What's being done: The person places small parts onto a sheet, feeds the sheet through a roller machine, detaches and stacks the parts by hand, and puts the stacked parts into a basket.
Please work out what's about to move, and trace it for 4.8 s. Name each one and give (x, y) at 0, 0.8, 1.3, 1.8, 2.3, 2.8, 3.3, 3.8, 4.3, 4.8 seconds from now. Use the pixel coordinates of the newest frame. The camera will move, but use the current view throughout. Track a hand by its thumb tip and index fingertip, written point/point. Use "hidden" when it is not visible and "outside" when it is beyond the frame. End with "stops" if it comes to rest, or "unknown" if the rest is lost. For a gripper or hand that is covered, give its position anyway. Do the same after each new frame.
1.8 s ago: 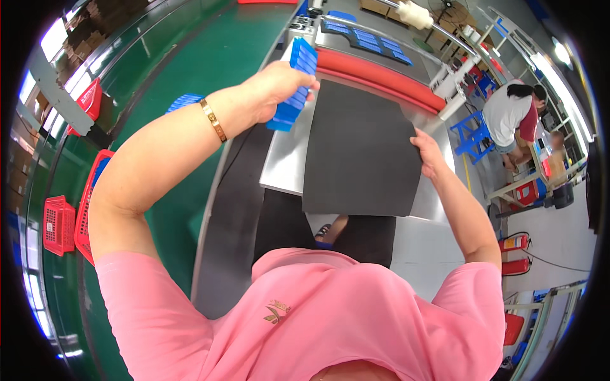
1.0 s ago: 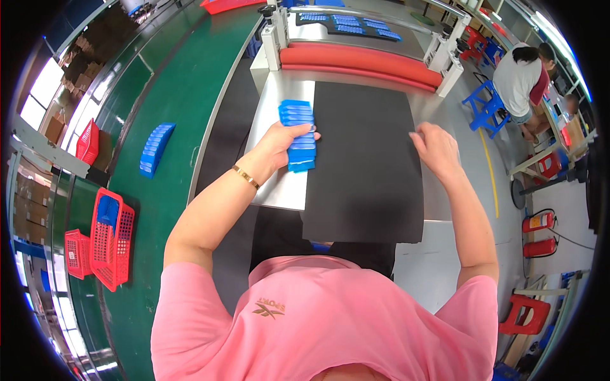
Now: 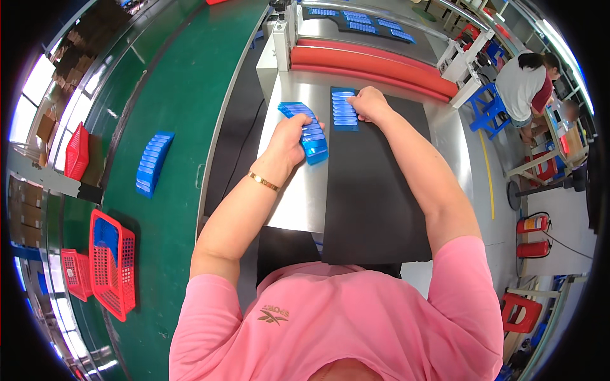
stack of blue strips: (308, 131) (329, 131) (330, 135) (351, 132) (348, 142) (361, 144) (325, 153) (295, 168) (304, 182) (332, 184)
blue ribbed strip: hidden (351, 114) (369, 112) stops
blue ribbed strip: hidden hidden hidden hidden hidden (399, 118) (414, 120) stops
left hand: (310, 119)/(314, 117) (346, 124)/(344, 119) (335, 127)/(340, 122) (366, 125)/(365, 117) (354, 135)/(359, 129) (378, 137)/(375, 131) (334, 146)/(335, 138) (297, 154)/(300, 148) (304, 172)/(311, 162) (351, 175)/(350, 160)
right hand: (350, 101)/(358, 111) (357, 107)/(360, 118) (372, 107)/(384, 114) (396, 112)/(403, 117) (396, 114)/(405, 122) (405, 108)/(404, 116) (401, 114)/(414, 115) (345, 156)/(356, 166) (352, 154)/(367, 157) (365, 162)/(369, 173)

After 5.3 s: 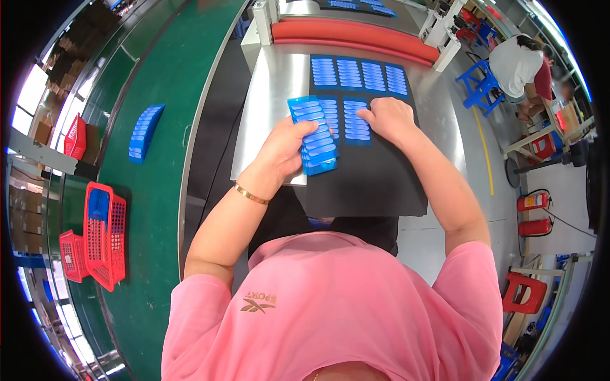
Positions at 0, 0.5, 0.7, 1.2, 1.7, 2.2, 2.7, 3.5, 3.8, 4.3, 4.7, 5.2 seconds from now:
stack of blue strips: (315, 135) (326, 136) (327, 139) (341, 146) (312, 153) (290, 162) (289, 175) hidden hidden hidden hidden hidden
blue ribbed strip: hidden hidden hidden (361, 146) (404, 126) stops
blue ribbed strip: hidden hidden hidden hidden hidden hidden (301, 171) (359, 180) stops
blue ribbed strip: hidden hidden hidden hidden hidden hidden hidden (308, 177) (365, 176) (392, 178) stops
blue ribbed strip: hidden hidden hidden hidden hidden hidden hidden hidden hidden hidden (150, 119) (159, 100)
left hand: (317, 124)/(325, 117) (335, 122)/(337, 115) (328, 126)/(337, 119) (356, 135)/(358, 123) (311, 138)/(319, 130) (295, 149)/(300, 142) (299, 164)/(302, 147) (306, 159)/(312, 150) (341, 163)/(338, 149) (313, 156)/(313, 138) (151, 132)/(137, 130) (164, 95)/(141, 81)
right hand: (362, 117)/(378, 122) (386, 112)/(393, 120) (384, 113)/(393, 122) (368, 129)/(376, 139) (407, 114)/(419, 122) (339, 164)/(353, 174) (333, 168)/(346, 176) (368, 170)/(383, 178) (379, 181)/(390, 193) (400, 181)/(414, 192) (406, 177)/(416, 189) (385, 189)/(397, 197)

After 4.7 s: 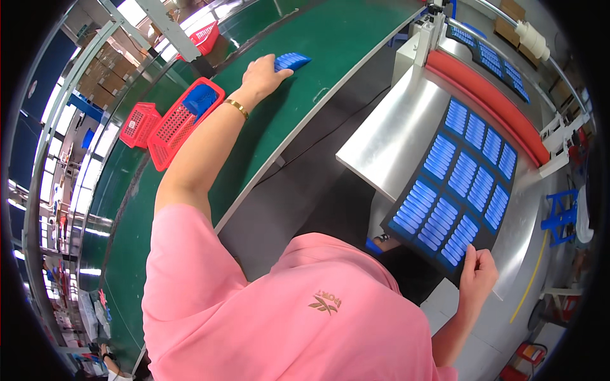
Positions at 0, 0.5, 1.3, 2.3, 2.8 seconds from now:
blue ribbed strip: (291, 63) (314, 51) (471, 256) (478, 257) (478, 257)
left hand: (288, 73)/(275, 64) (324, 49)/(308, 26) (449, 286)/(464, 260) (206, 78)/(190, 89) (217, 93)/(190, 103)
right hand: (473, 248)/(474, 263) (453, 245)/(458, 259) (483, 253)/(485, 269) (517, 238)/(516, 237) (513, 237)/(510, 241)

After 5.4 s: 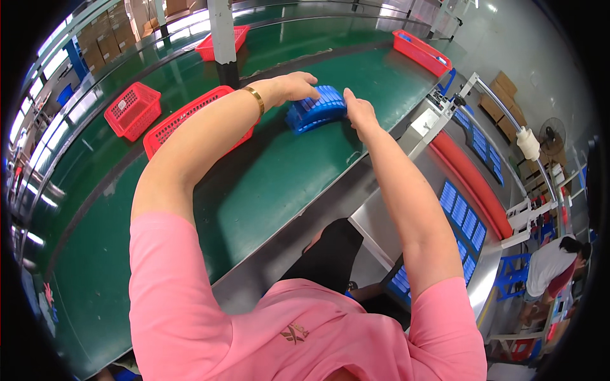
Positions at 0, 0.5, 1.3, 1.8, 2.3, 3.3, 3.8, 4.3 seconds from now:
black sheet: (443, 246) (443, 246) (427, 226) (416, 209) (416, 209) (445, 192) (463, 181) (469, 168)
left hand: (316, 98)/(311, 83) (392, 161)/(394, 143) (415, 205)/(416, 205) (376, 274)/(376, 258) (371, 333)/(365, 325) (482, 327)/(478, 329) (514, 196)/(510, 196) (490, 179)/(485, 185)
right hand: (346, 91)/(346, 105) (425, 179)/(420, 174) (473, 264)/(471, 262) (521, 279)/(519, 277) (532, 178)/(528, 174) (482, 171)/(482, 177) (485, 157)/(486, 159) (487, 150)/(488, 149)

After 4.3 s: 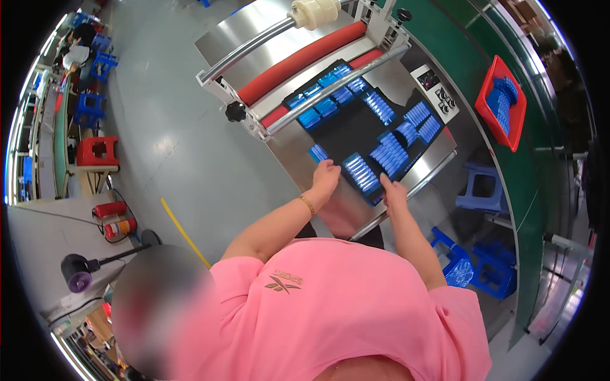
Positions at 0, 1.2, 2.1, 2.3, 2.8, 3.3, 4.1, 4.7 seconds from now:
black sheet: (357, 131) (362, 156) stops
small stack of blue strips: hidden hidden (348, 152) (351, 158) (349, 160) (335, 177) (339, 176) (338, 171)
left hand: (337, 167)/(331, 161) (323, 154)/(319, 145) (360, 173)/(360, 167) (367, 176)/(368, 172) (357, 170)/(346, 171) (334, 176)/(336, 172) (329, 170)/(336, 164) (340, 168)/(338, 163)
right hand: (381, 174)/(386, 187) (356, 124)/(350, 116) (362, 152)/(357, 151) (367, 165)/(360, 165) (365, 166)/(358, 165) (349, 161)/(346, 152) (352, 183)/(349, 181) (335, 151)/(337, 153)

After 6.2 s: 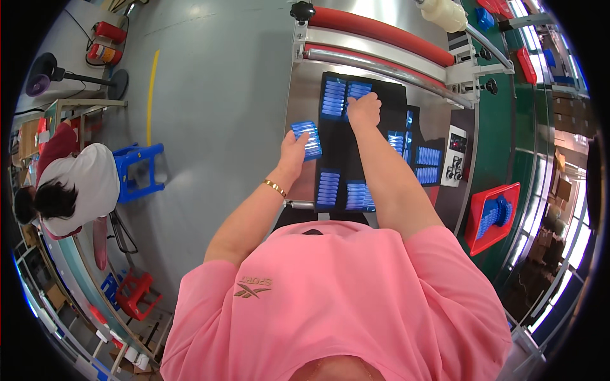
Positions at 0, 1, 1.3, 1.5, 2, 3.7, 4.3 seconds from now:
blue ribbed strip: (392, 190) (392, 190) (392, 190) (392, 190) (392, 190) (393, 175) hidden
small stack of blue strips: (306, 140) (297, 135) (331, 139) (341, 160) (313, 189) (317, 209) (325, 215)
left hand: (306, 133)/(308, 130) (294, 133)/(299, 124) (322, 139)/(328, 137) (339, 155)/(341, 154) (311, 186)/(309, 177) (317, 204)/(319, 199) (318, 208)/(324, 202)
right hand: (350, 97)/(366, 101) (327, 107)/(329, 108) (332, 140)/(339, 140) (355, 155)/(353, 153) (390, 144)/(407, 136) (390, 177)/(400, 162) (333, 216)/(343, 197)

